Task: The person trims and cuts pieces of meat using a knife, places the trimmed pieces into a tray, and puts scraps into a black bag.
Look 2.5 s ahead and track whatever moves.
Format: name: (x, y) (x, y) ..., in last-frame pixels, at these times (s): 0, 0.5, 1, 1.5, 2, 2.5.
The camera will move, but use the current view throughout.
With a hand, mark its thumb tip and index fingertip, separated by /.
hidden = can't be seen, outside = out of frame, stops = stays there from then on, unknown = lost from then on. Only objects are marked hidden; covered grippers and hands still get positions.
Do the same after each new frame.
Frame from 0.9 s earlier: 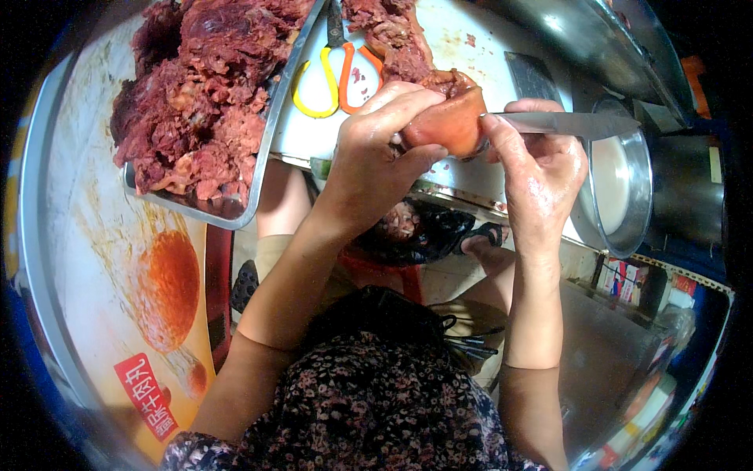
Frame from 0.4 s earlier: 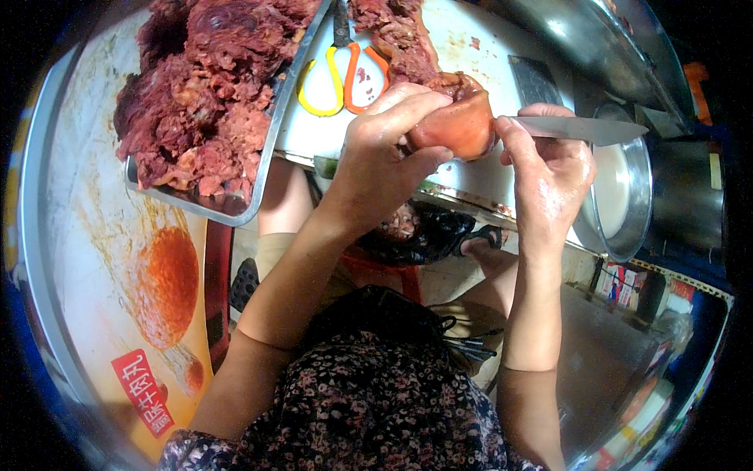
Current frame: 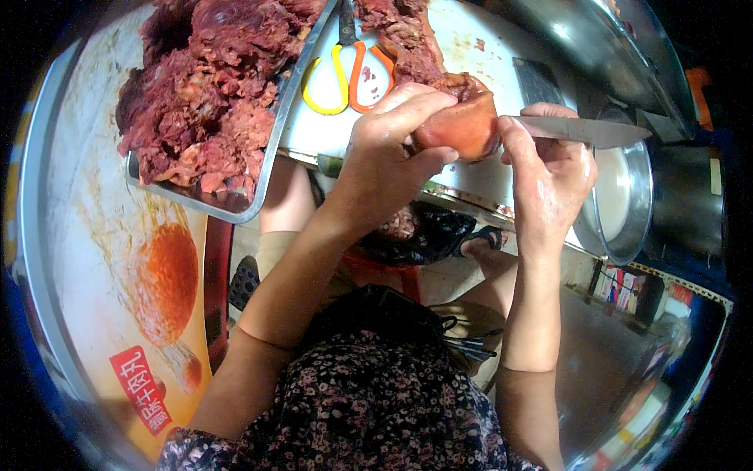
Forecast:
small pointed steel knife: (569, 130) (568, 141) (562, 138) (565, 140) (589, 148) (597, 169)
left hand: (453, 162)/(453, 104) (447, 158)/(452, 105) (448, 160)/(451, 107) (448, 160)/(450, 109) (447, 163)/(444, 112) (448, 167)/(441, 126)
right hand: (502, 124)/(515, 118) (501, 128)/(514, 127) (502, 125)/(512, 126) (500, 129)/(517, 124) (539, 132)/(554, 128) (594, 178)/(598, 173)

